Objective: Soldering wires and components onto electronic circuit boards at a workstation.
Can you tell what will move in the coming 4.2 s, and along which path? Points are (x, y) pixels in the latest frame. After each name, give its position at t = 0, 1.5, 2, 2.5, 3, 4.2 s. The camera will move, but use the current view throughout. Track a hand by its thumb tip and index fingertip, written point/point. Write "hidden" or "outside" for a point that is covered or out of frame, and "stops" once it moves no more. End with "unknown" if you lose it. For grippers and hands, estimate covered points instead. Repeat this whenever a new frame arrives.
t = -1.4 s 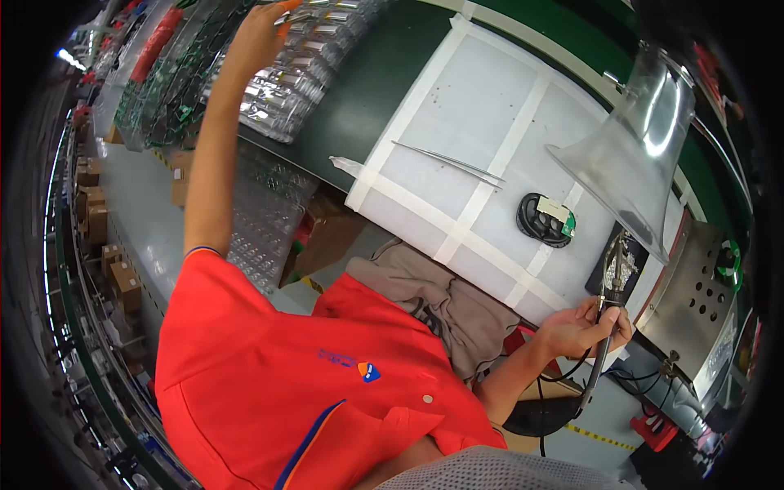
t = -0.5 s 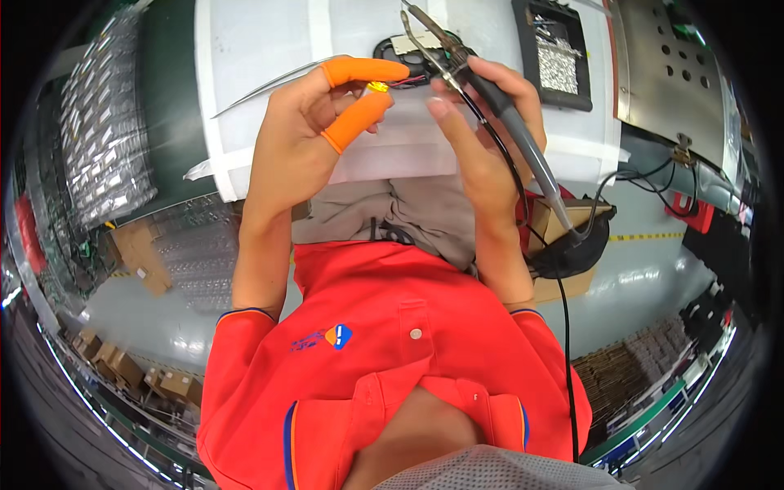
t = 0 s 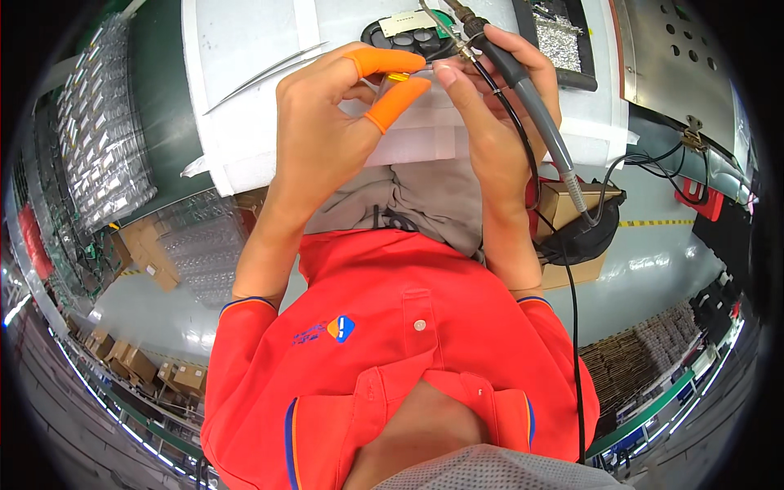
soldering iron with solder feed tube: (508, 67) (556, 104) (553, 97) (549, 96) (550, 94) (568, 107)
small silver battery with yellow tape: (396, 77) (396, 18) (396, 19) (398, 19) (400, 18) hidden
left hand: (413, 91)/(408, 63) (427, 12)/(418, 12) (424, 16)/(420, 16) stops
right hand: (443, 71)/(489, 32) (537, 77)/(561, 82) (527, 70)/(552, 76) (529, 75)/(555, 81) (525, 74)/(551, 78) (556, 82)/(571, 90)

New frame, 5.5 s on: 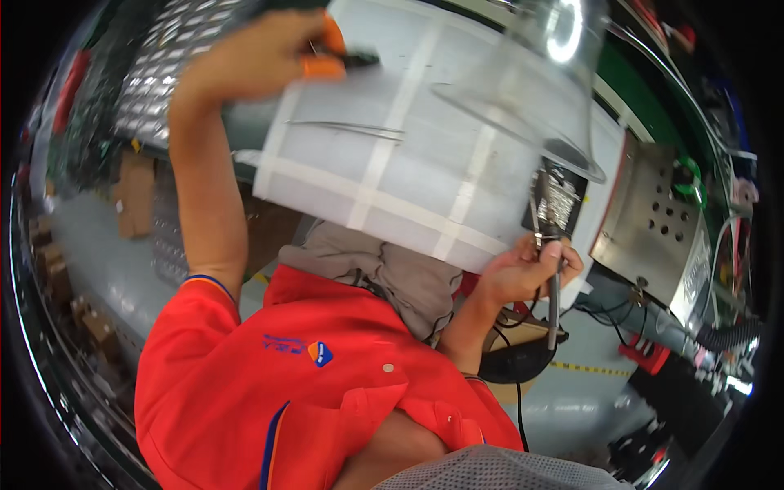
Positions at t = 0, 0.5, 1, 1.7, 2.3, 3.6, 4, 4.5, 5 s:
soldering iron with solder feed tube: (552, 251) (555, 256) (548, 255) (534, 246) (533, 243) (537, 243) (546, 273) (570, 261) (573, 253)
black oval housing with circuit board: (347, 58) (470, 167) (470, 167) (470, 167) (470, 167) (470, 167) (447, 166) outside outside
small silver battery with yellow tape: hidden hidden (162, 44) (455, 158) (468, 148) (467, 145) hidden hidden hidden
left hand: (360, 70)/(357, 53) (258, 47)/(249, 31) (167, 45)/(162, 39) (477, 169)/(480, 158) (476, 160)/(488, 155) (481, 154)/(483, 147) (449, 154)/(448, 143) outside unknown
right hand: (560, 249)/(561, 255) (566, 250)/(563, 255) (557, 249)/(559, 251) (528, 229)/(543, 231) (527, 228)/(544, 233) (533, 231)/(549, 237) (541, 255)/(551, 269) (579, 253)/(580, 261) (587, 253)/(580, 258)

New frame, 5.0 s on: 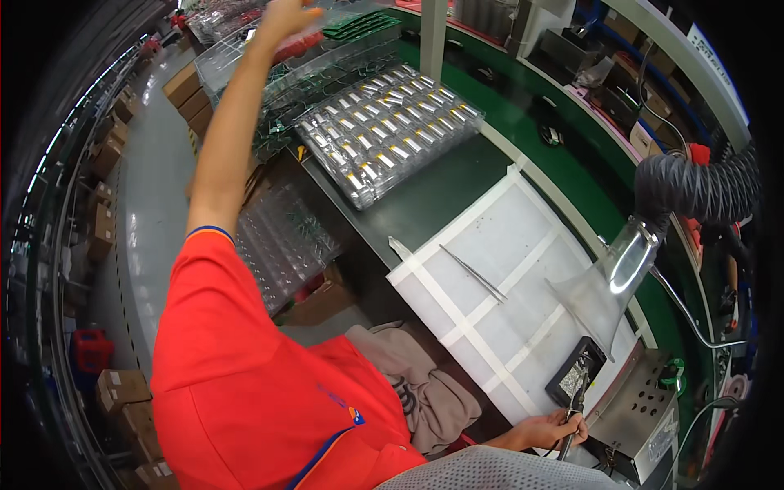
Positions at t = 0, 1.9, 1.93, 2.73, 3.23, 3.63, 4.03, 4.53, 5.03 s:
soldering iron with solder feed tube: (573, 416) (571, 427) (572, 425) (557, 430) (566, 436) (570, 432) (574, 425) (564, 435) (543, 376)
black oval housing with circuit board: hidden hidden hidden (638, 197) (574, 189) (527, 344) stops
small silver battery with yellow tape: hidden hidden hidden hidden hidden hidden hidden (415, 128) (497, 347)
left hand: (306, 9)/(299, 7) (512, 234)/(513, 227) (521, 228)/(520, 220) (636, 205)/(650, 201) (568, 190)/(570, 175) (515, 356)/(531, 334) (404, 107)/(395, 99) (416, 123)/(416, 112) (509, 341)/(510, 338)
right hand: (583, 418)/(577, 421) (578, 425)/(574, 430) (577, 424)/(574, 430) (562, 426)/(560, 433) (573, 428)/(569, 435) (582, 425)/(576, 430) (585, 425)/(578, 428) (574, 433)/(569, 436) (516, 363)/(549, 357)

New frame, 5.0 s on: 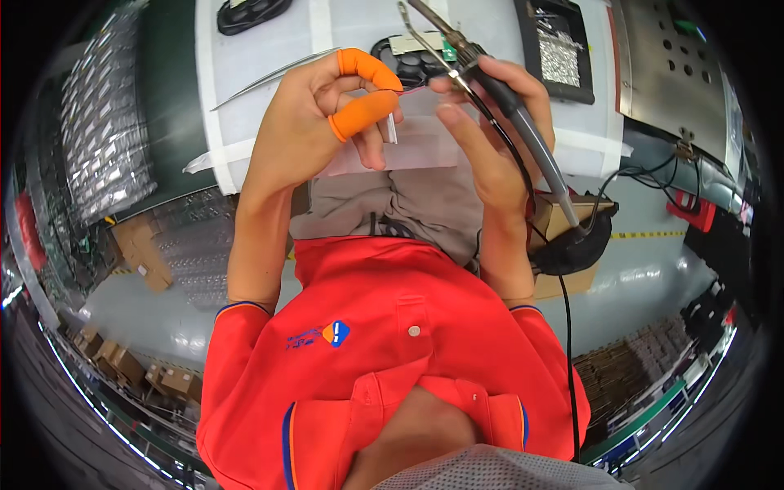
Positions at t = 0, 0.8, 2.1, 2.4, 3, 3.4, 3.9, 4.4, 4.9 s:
soldering iron with solder feed tube: (502, 96) (556, 121) (549, 117) (550, 123) (566, 131) (562, 128) (572, 130) (584, 128) (599, 135)
black oval housing with attached battery: (252, 11) (252, 11) (252, 11) (252, 11) (252, 11) (252, 11) (298, 45) (443, 97) (480, 79)
black oval housing with circuit board: (414, 59) (414, 59) (414, 59) (414, 59) (373, 70) hidden hidden hidden hidden
small silver battery with yellow tape: (388, 125) (411, 46) (412, 37) (414, 40) hidden hidden hidden hidden hidden
left hand: (392, 102)/(393, 93) (437, 49)/(426, 44) (439, 41)/(421, 39) (440, 44)/(420, 45) (353, 66)/(341, 68) unknown
right hand: (443, 111)/(482, 63) (543, 106)/(554, 102) (534, 104)/(555, 105) (537, 113)/(559, 112) (566, 118)/(577, 129) (560, 116)/(574, 123) (572, 119)/(581, 125) (593, 122)/(593, 128) (614, 137)/(603, 143)

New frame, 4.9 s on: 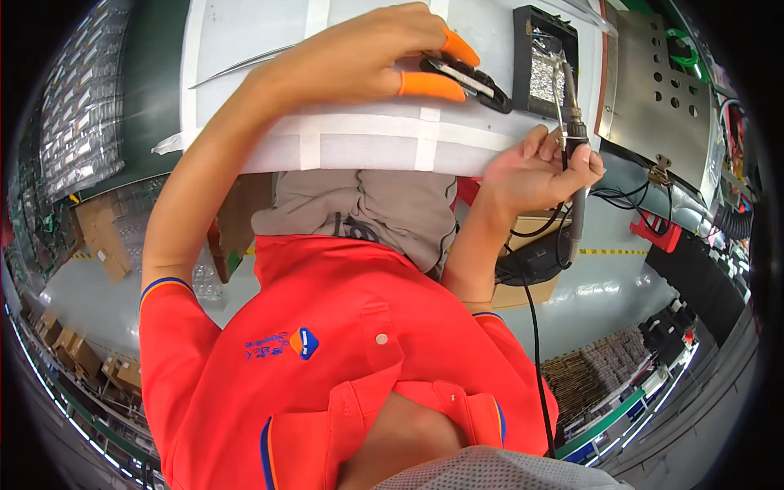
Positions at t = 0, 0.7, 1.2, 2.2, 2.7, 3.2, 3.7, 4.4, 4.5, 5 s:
soldering iron with solder feed tube: (577, 149) (580, 151) (579, 148) (556, 138) (555, 132) (554, 131) (533, 128) (525, 125) (538, 124) (525, 80)
metal tweezers: (245, 64) (245, 64) (272, 61) (335, 60) (326, 46) (364, 48) (384, 50) (394, 58) (395, 60) (388, 57)
black oval housing with attached battery: (468, 82) (477, 84) (448, 58) (436, 48) (436, 48) (436, 48) (436, 48) (436, 48) (436, 48) (439, 41)
left hand: (464, 98)/(470, 61) (458, 94)/(482, 68) (421, 53)/(467, 44) (349, 50)/(342, 40) (354, 42)/(374, 23) (358, 51)/(377, 42) (356, 58)/(384, 48) (377, 86)/(401, 68) (374, 87)/(400, 68) (405, 62)/(407, 59)
right hand: (592, 152)/(580, 157) (593, 152)/(588, 155) (592, 152)/(585, 153) (569, 141)/(567, 144) (568, 137)/(565, 140) (570, 136)/(564, 140) (546, 129)/(550, 131) (531, 121)/(537, 114) (544, 121)/(556, 115) (527, 66)/(531, 62)

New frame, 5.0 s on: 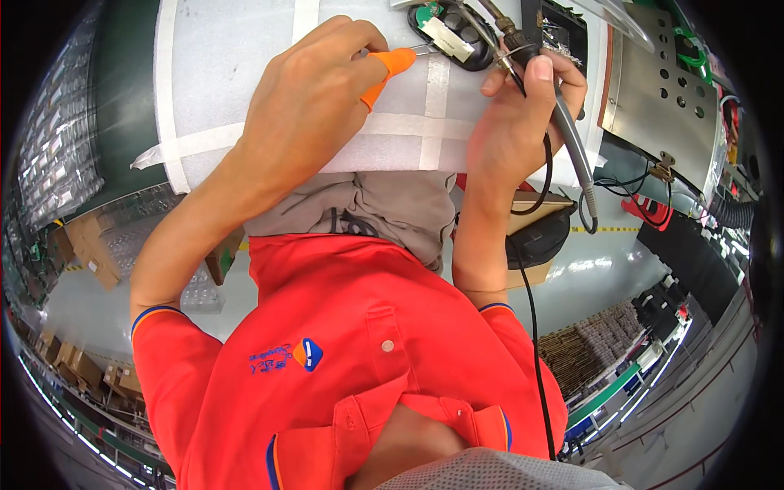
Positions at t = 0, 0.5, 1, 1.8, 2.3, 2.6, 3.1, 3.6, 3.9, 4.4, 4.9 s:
soldering iron with solder feed tube: (541, 80) (527, 104) (528, 100) (534, 109) (533, 114) (528, 110) (527, 125) (526, 120) (526, 129) (523, 125) (522, 122)
metal tweezers: (398, 51) (362, 61) (370, 58) (387, 51) (388, 51) (383, 51) (388, 50) (392, 52) (395, 50) (395, 51) (387, 53)
left hand: (414, 56)/(417, 53) (396, 62)/(396, 51) (390, 68)/(392, 54) (392, 66)/(397, 46) (390, 64)/(394, 42) (392, 71)/(397, 50) (392, 74)/(405, 52) (373, 81)/(389, 58) (365, 91)/(382, 67) (387, 73)/(403, 48) (391, 77)/(405, 54)
right hand: (546, 66)/(547, 60) (545, 101)/(537, 96) (546, 104)/(539, 99) (540, 96)/(551, 107) (539, 103)/(552, 111) (538, 103)/(547, 115) (531, 117)/(549, 119) (526, 110)/(544, 115) (527, 118)/(546, 122) stops

